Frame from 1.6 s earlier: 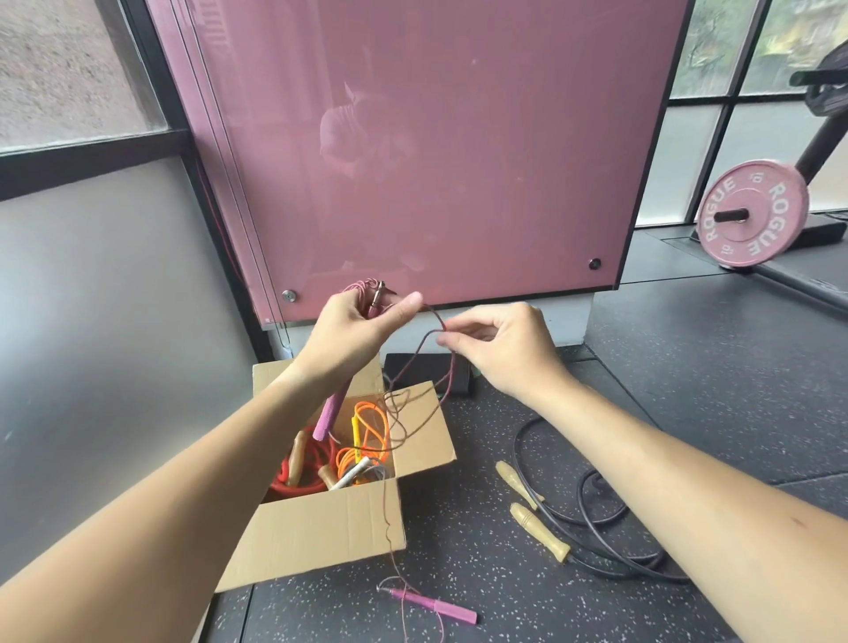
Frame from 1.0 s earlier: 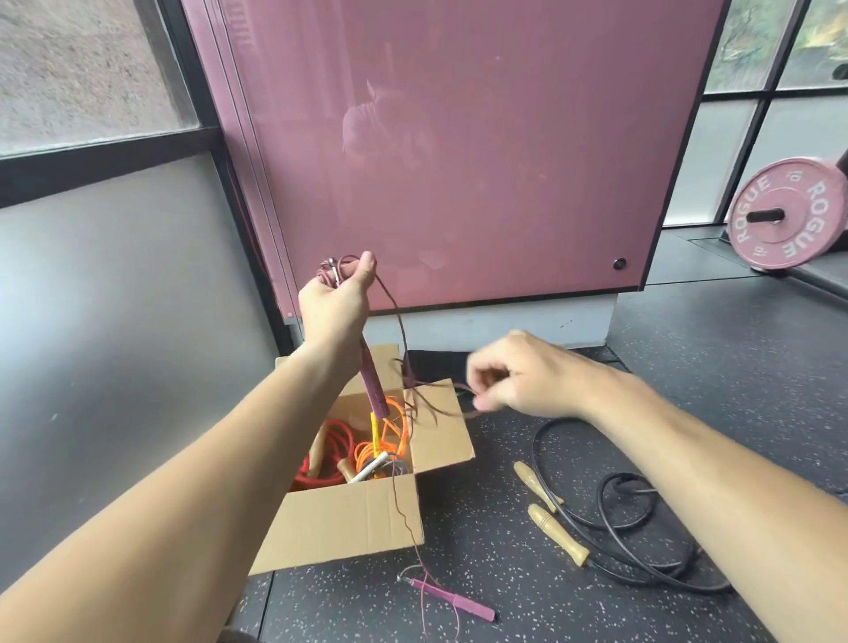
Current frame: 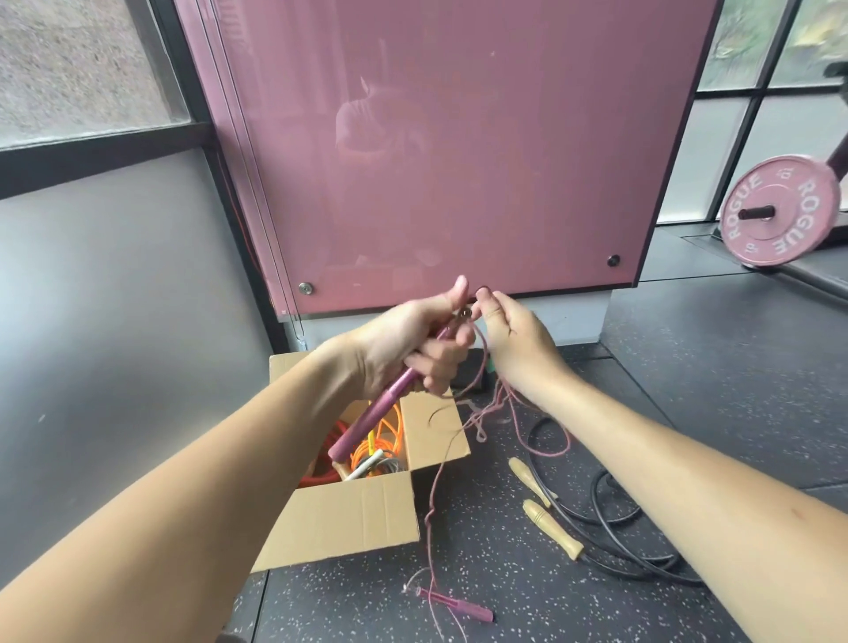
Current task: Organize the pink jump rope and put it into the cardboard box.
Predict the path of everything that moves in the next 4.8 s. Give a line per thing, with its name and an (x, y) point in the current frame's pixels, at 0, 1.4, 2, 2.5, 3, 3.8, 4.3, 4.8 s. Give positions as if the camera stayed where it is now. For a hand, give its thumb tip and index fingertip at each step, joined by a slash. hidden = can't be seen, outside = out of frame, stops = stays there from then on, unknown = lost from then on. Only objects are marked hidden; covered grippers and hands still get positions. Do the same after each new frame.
pink jump rope: (375, 411) (358, 412) (393, 298) (366, 410) (387, 404) (391, 372) (433, 386) (432, 396)
left hand: (469, 281)/(470, 338) (432, 308)/(434, 329) (409, 304)/(406, 319) (432, 285)/(430, 330) (457, 298)/(448, 299) (359, 275)/(361, 275) (418, 273)/(425, 280) (440, 283)/(444, 289)
right hand: (482, 287)/(471, 320) (515, 295)/(534, 339) (451, 373)/(476, 376) (469, 333)/(464, 315) (467, 317)/(468, 314) (527, 352)/(536, 377) (506, 403)/(526, 301) (447, 314)/(459, 292)

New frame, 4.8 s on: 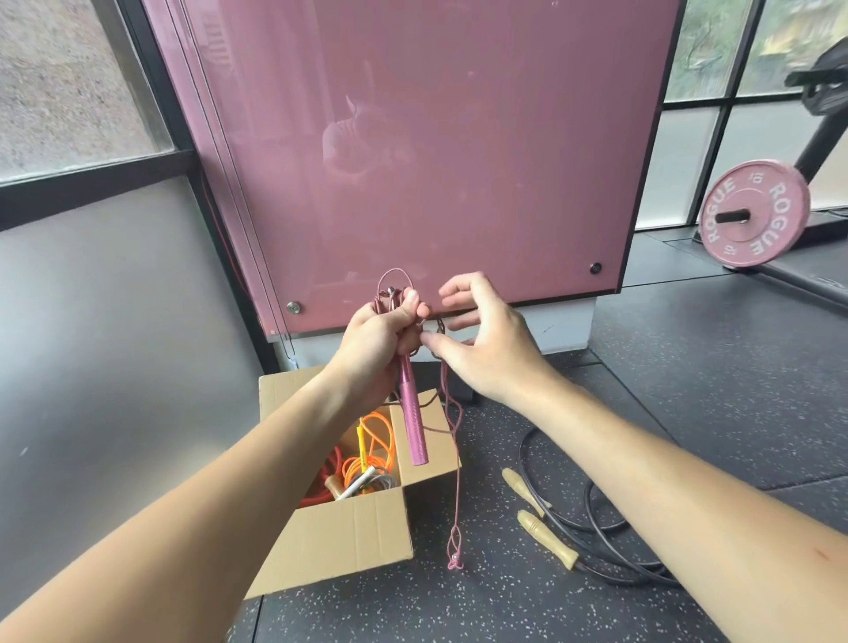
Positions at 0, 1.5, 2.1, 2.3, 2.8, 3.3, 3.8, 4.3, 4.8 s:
pink jump rope: (412, 411) (432, 388) (340, 422) (438, 349) (383, 279) (395, 309) (402, 304) (388, 298) (366, 287)
left hand: (417, 300)/(420, 307) (417, 280)/(420, 285) (440, 324)/(444, 342) (377, 251)/(393, 245) (393, 292)/(408, 289) (424, 324)/(413, 345) (425, 321)/(418, 334) (413, 306)/(410, 324) (382, 278)/(374, 304)
right hand: (424, 331)/(435, 308) (483, 319)/(482, 315) (495, 313)/(480, 323) (423, 371)/(436, 388) (403, 355)/(410, 363) (448, 338)/(438, 321) (451, 327)/(457, 322) (611, 315)/(588, 287) (634, 334)/(610, 310)

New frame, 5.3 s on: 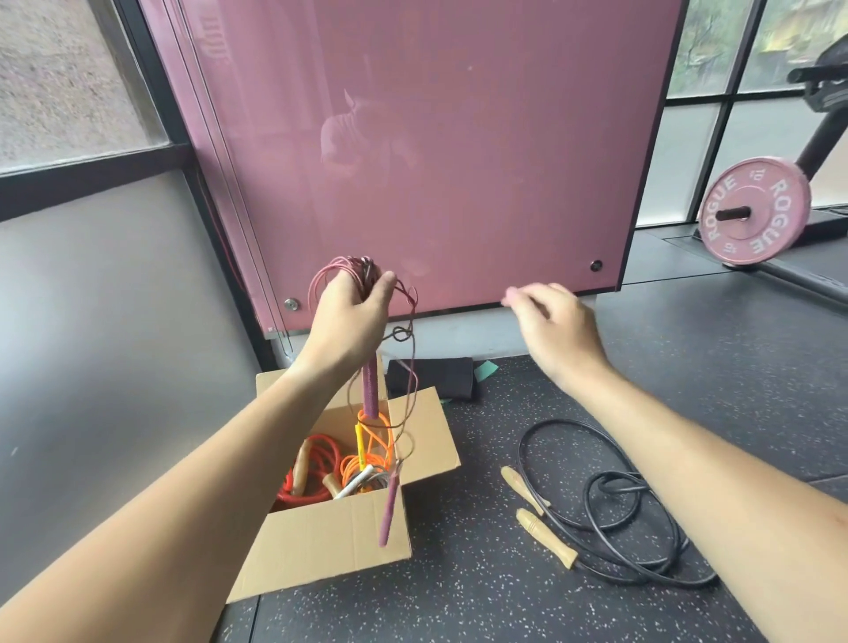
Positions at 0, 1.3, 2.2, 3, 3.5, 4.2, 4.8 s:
pink jump rope: (370, 382) (382, 400) (378, 412) (348, 413) (370, 409) (345, 437) (386, 397)
left hand: (389, 272)/(376, 301) (401, 293)/(391, 317) (423, 304)/(406, 331) (375, 301)/(364, 331) (420, 292)/(404, 314) (458, 342)/(434, 369) (387, 237)/(410, 277)
right hand: (507, 293)/(499, 307) (438, 334)/(443, 322) (448, 335)/(449, 333) (597, 242)/(604, 258) (524, 356)/(535, 376) (461, 318)/(462, 322) (452, 309)/(438, 299)

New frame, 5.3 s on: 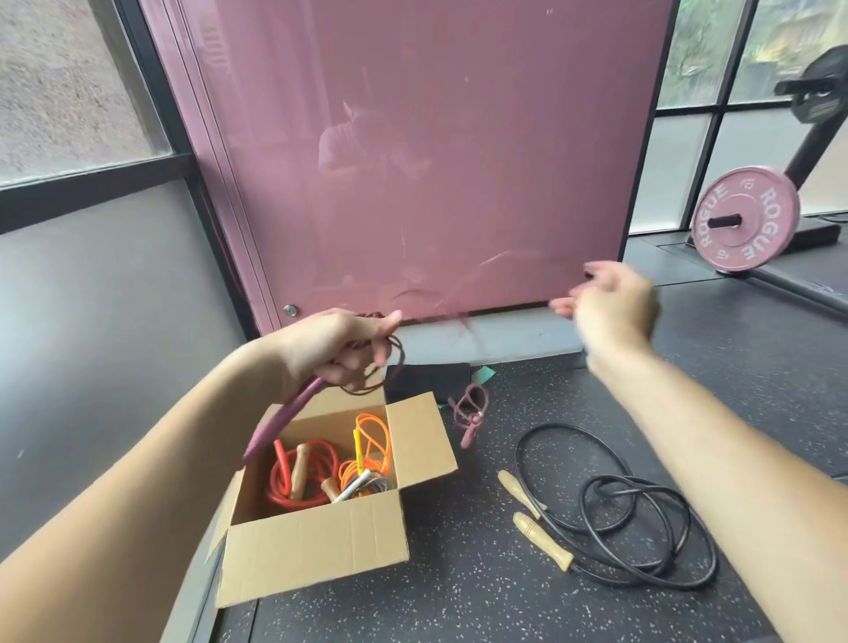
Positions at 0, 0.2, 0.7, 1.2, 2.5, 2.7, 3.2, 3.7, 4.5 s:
pink jump rope: (285, 416) (285, 406) (271, 402) (286, 402) (386, 313) (373, 303) (373, 308) (340, 302) (307, 412)
left hand: (402, 319)/(380, 362) (387, 319)/(361, 356) (377, 301)/(348, 335) (389, 289)/(362, 332) (411, 358)/(407, 351) (396, 347)/(397, 340) (426, 329)/(377, 346) (365, 280)/(334, 331) (377, 276)/(354, 306)
right hand: (604, 285)/(582, 264) (651, 316)/(652, 288) (585, 316)/(644, 282) (527, 375)/(513, 343) (425, 372)/(428, 330) (429, 377)/(428, 355) (481, 273)/(467, 285) (520, 337)/(573, 329) (484, 411)/(524, 290)

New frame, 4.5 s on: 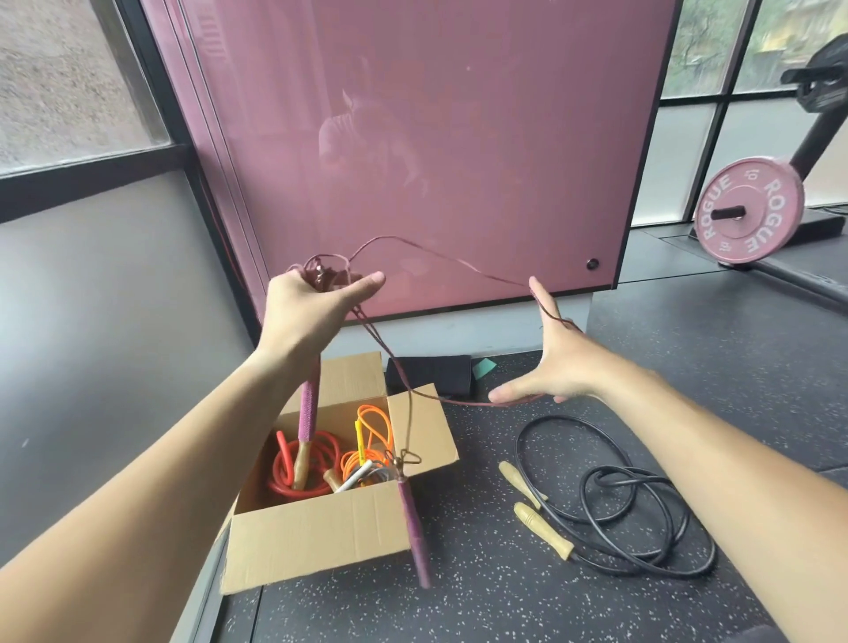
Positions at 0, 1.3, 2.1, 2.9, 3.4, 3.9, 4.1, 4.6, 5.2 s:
pink jump rope: (309, 402) (433, 345) (376, 432) (329, 390) (312, 403) (332, 387) (362, 379) (389, 390) (446, 294)
left hand: (378, 265)/(355, 295) (494, 367)/(453, 386) (464, 310)/(450, 358) (365, 245)/(379, 288) (364, 280)/(353, 308) (356, 265)/(354, 278) (347, 259)/(344, 276) (411, 266)/(402, 295) (467, 286)/(431, 321)
right hand: (486, 401)/(526, 280) (535, 212)/(504, 223) (527, 256)/(505, 270) (492, 277)/(475, 289) (684, 246)/(649, 262) (631, 268)/(589, 317) (573, 264)/(539, 294) (486, 301)/(460, 283) (466, 283)/(466, 276)

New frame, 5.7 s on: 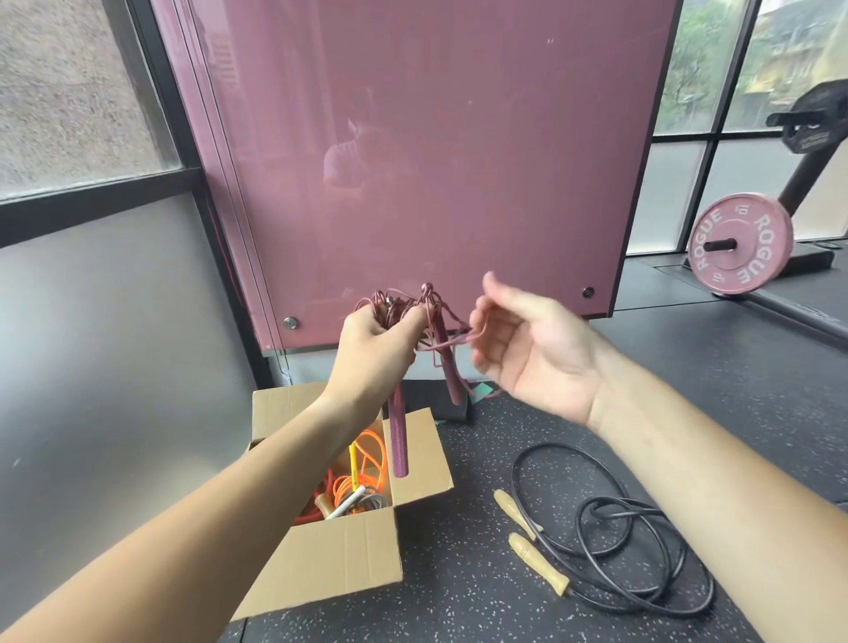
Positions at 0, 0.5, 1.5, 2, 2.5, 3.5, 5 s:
pink jump rope: (421, 318) (433, 325) (425, 325) (419, 336) (367, 430) (365, 440) (406, 366)
left hand: (424, 305)/(411, 328) (438, 301)/(438, 317) (351, 342)/(341, 357) (381, 373)/(378, 370) (423, 347)/(432, 360) (394, 341)/(405, 416) (368, 271)/(382, 266)
right hand: (483, 280)/(478, 307) (437, 349)/(459, 317) (670, 278)/(669, 277) (558, 416)/(536, 391) (475, 362)/(473, 376) (439, 340)/(466, 361) (394, 379)/(390, 362)

